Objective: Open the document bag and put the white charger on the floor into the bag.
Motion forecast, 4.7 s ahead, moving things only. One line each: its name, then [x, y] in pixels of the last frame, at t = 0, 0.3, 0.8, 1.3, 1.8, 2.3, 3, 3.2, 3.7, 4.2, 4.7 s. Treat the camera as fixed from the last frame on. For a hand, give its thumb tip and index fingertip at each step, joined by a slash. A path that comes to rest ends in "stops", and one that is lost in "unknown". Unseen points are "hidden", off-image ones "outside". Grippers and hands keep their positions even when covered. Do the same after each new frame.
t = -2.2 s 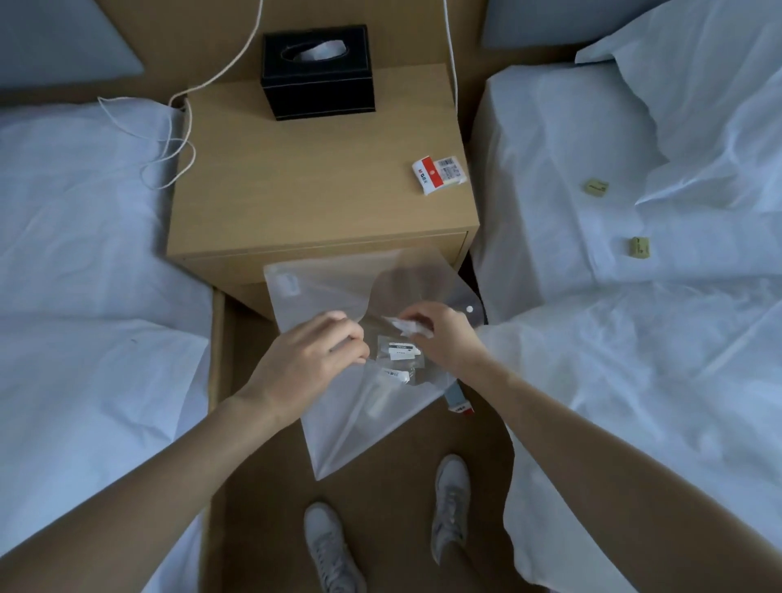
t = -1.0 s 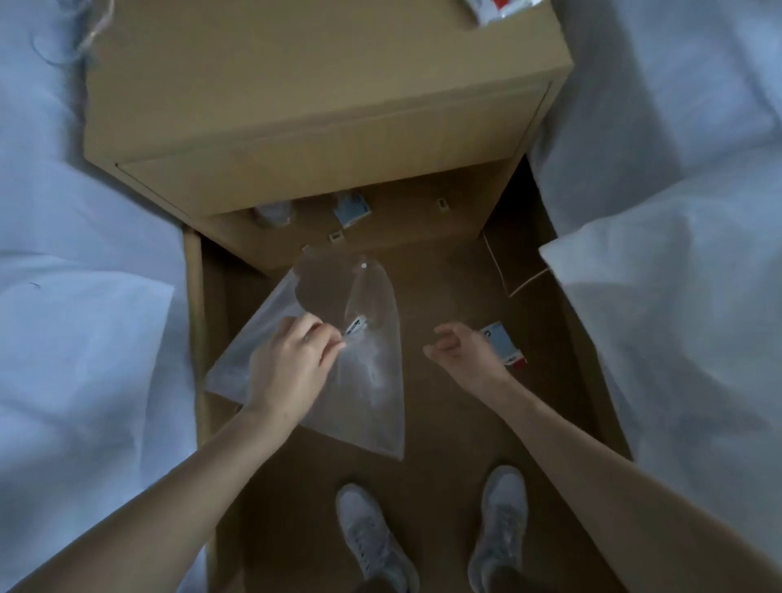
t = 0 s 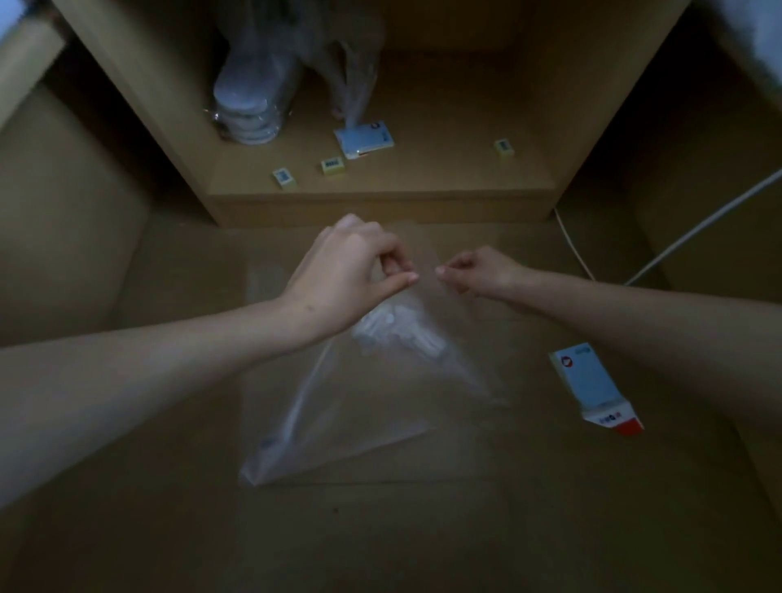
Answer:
clear plastic document bag: [367, 355] [363, 359] [366, 350] [377, 326] [382, 265] [379, 291] [378, 351] [377, 352] [379, 357] [380, 361] [383, 367]
white charger in clear wrapper: [401, 328] [401, 332] [409, 341] [426, 326] [433, 322] [453, 380] [446, 408] stops
left hand: [417, 272]/[407, 264] [354, 286]/[358, 262] [237, 372]/[233, 368] [242, 340]/[240, 327] [207, 279]/[212, 264] [210, 297]/[212, 278] [248, 343]/[246, 335] [246, 346]/[238, 331] [388, 396]/[393, 367] [390, 394]/[396, 366] [391, 388]/[396, 364]
right hand: [432, 266]/[434, 272] [448, 286]/[450, 292] [450, 296]/[460, 291] [488, 276]/[481, 272] [546, 258]/[534, 245] [535, 271]/[523, 264] [493, 313]/[493, 311] [489, 311]/[486, 309] [388, 253]/[404, 226] [372, 232]/[364, 229] [386, 328]/[384, 332]

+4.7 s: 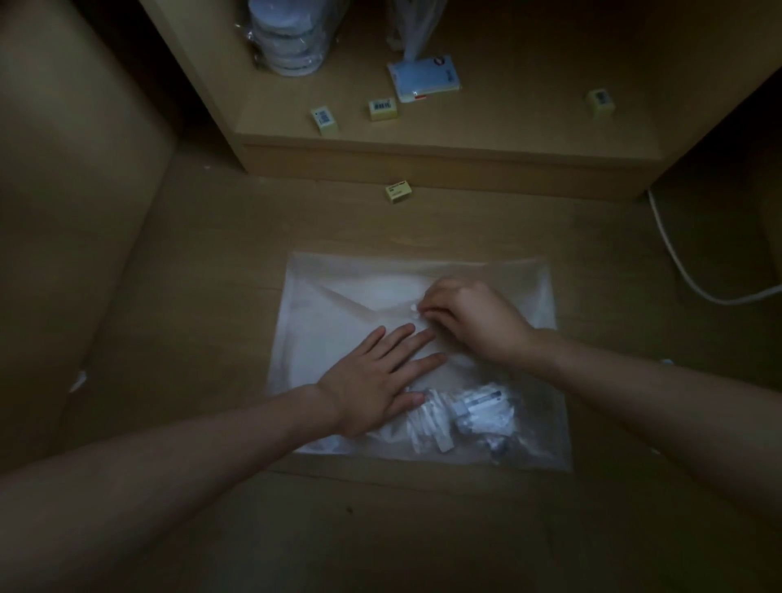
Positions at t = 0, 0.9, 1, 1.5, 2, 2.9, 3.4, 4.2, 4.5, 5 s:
right hand: [428, 314]/[423, 317] [437, 336]/[430, 327] [437, 336]/[427, 320] [439, 331]/[421, 299] [431, 321]/[425, 311] [445, 331]/[427, 305] [444, 328]/[426, 307] stops

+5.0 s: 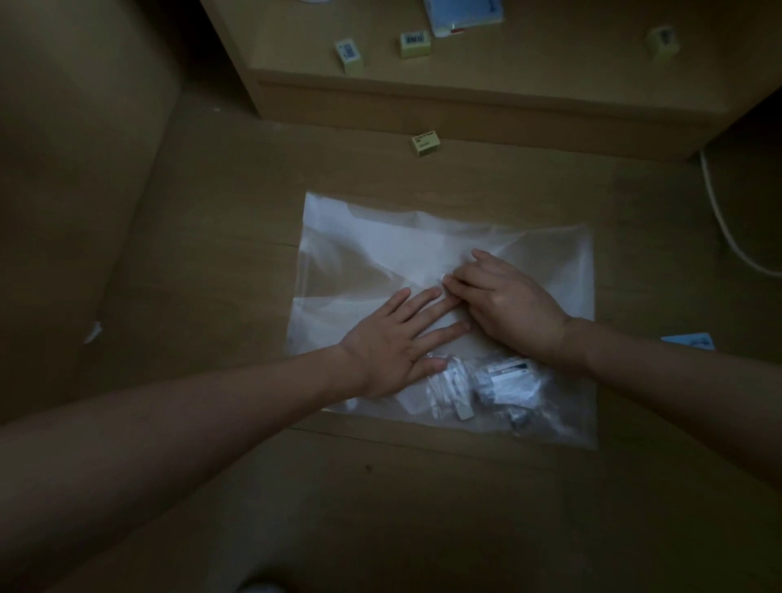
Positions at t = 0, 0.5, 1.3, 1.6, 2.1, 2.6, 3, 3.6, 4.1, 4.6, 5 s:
clear plastic document bag: [442, 320] [436, 325] [438, 322] [431, 326] [425, 329] [421, 329] [422, 329] [426, 333] [458, 233] hidden hidden
white charger in clear wrapper: [511, 384] [511, 384] [511, 384] [511, 384] [511, 384] [511, 384] [511, 384] [510, 382] [542, 310] hidden hidden
left hand: [445, 356]/[452, 323] [407, 303]/[425, 260] [418, 314]/[441, 272] [399, 291]/[400, 238] [391, 297]/[390, 240] [370, 316]/[362, 255] [366, 311]/[362, 250] [283, 332]/[271, 320] [283, 223]/[283, 232] unknown
right hand: [465, 288]/[450, 273] [476, 294]/[452, 276] [482, 310]/[447, 276] [500, 295]/[504, 239] [500, 288]/[506, 235] [489, 298]/[487, 246] [491, 301]/[491, 244] [559, 325]/[564, 341] [621, 267]/[628, 271] unknown

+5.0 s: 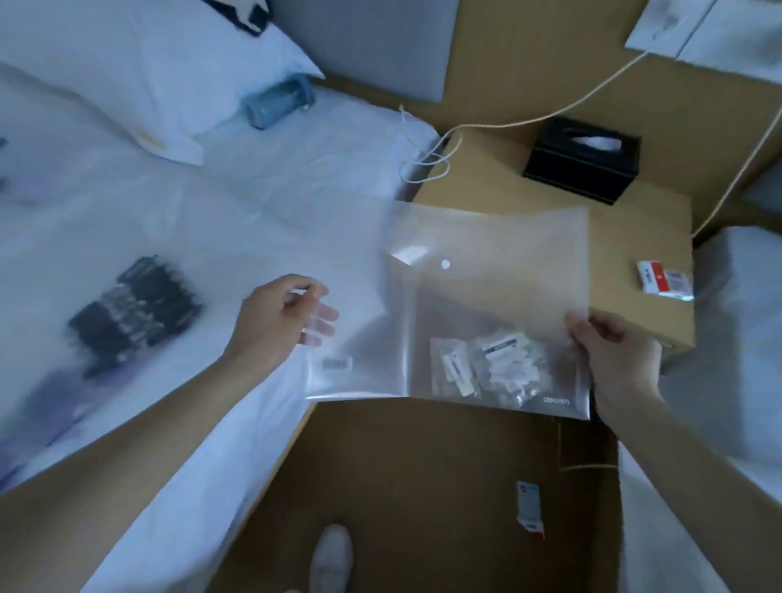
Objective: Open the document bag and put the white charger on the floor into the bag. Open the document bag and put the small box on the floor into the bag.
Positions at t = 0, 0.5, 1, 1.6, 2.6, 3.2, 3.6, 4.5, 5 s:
clear plastic document bag: [442, 306] [97, 315] [45, 341] [68, 332] hidden hidden hidden hidden hidden
white charger in clear wrapper: [510, 363] [204, 324] [133, 314] [137, 314] hidden hidden hidden hidden hidden
clear plastic document bag: hidden hidden hidden hidden outside outside outside outside [699, 413]
left hand: [316, 287]/[327, 294] outside outside outside outside outside outside outside [564, 385]/[553, 383]
right hand: [572, 310]/[572, 315] [252, 238]/[255, 233] [165, 254]/[156, 243] [205, 233]/[208, 225] outside outside outside outside outside

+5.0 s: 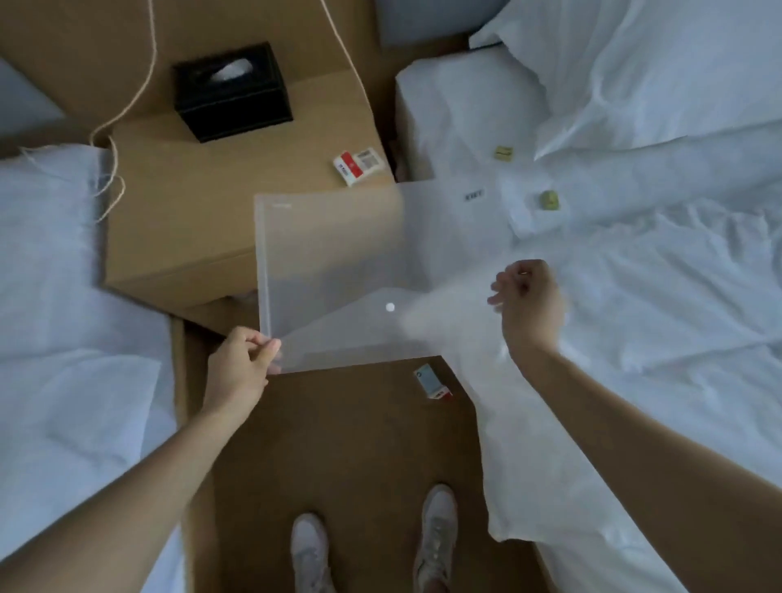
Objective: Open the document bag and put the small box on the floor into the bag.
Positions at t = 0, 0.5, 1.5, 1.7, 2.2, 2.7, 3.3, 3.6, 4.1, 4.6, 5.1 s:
clear plastic document bag: [389, 275] [292, 358] [342, 385] [342, 384] [342, 381] [354, 394] [358, 411] stops
left hand: [273, 337]/[267, 340] [211, 435]/[208, 439] [313, 431]/[306, 441] [295, 411]/[290, 421] [305, 408]/[311, 384] [333, 450]/[338, 444] [347, 429]/[354, 404] [347, 429]/[354, 404] [347, 428]/[354, 404] [345, 415]/[349, 402] [375, 403]/[386, 381]
right hand: [513, 275]/[509, 274] [366, 329]/[364, 322] [375, 357]/[376, 357] [383, 361]/[388, 346] [367, 384]/[363, 378] [359, 384]/[356, 368] [357, 403]/[356, 384] [369, 398]/[367, 390] [362, 384]/[366, 387] [389, 362]/[388, 364] [395, 366]/[389, 366]

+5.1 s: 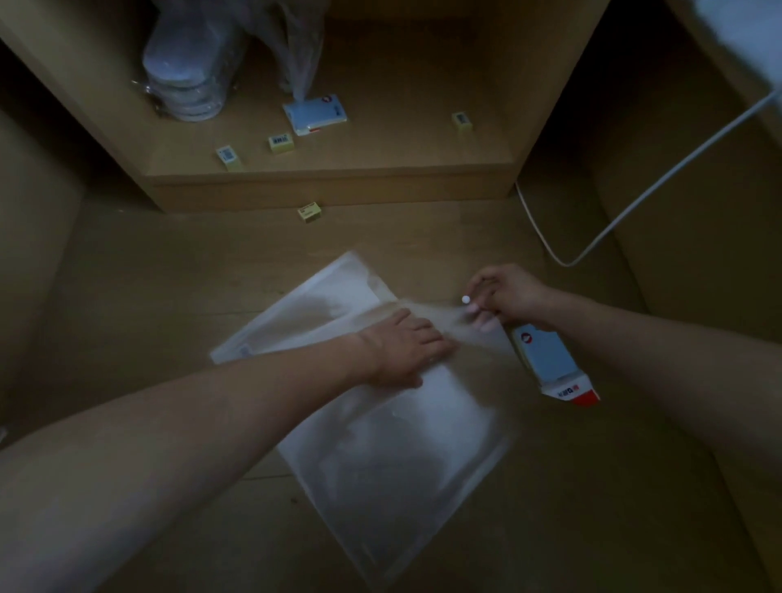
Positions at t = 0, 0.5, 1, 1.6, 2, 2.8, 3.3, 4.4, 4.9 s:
clear plastic document bag: [373, 403] [371, 366] [345, 355] [379, 339] [371, 349] [349, 376] [348, 375] [290, 354] [198, 300]
small blue box with red and white flap: [553, 363] [553, 363] [553, 363] [553, 363] [553, 363] [554, 361] [527, 327] [272, 374] [180, 327]
left hand: [426, 377]/[457, 335] [399, 332]/[393, 316] [354, 302]/[353, 301] [320, 298]/[321, 289] [320, 316]/[302, 270] [356, 332]/[343, 296] [366, 332]/[355, 296] [282, 307]/[256, 273] [209, 270]/[191, 236]
right hand: [482, 305]/[471, 301] [492, 301]/[484, 286] [460, 327]/[446, 315] [493, 325]/[479, 315] [489, 334]/[478, 325] [516, 350]/[549, 330] [508, 295]/[529, 290] [368, 264]/[349, 241] [375, 170]/[371, 154]

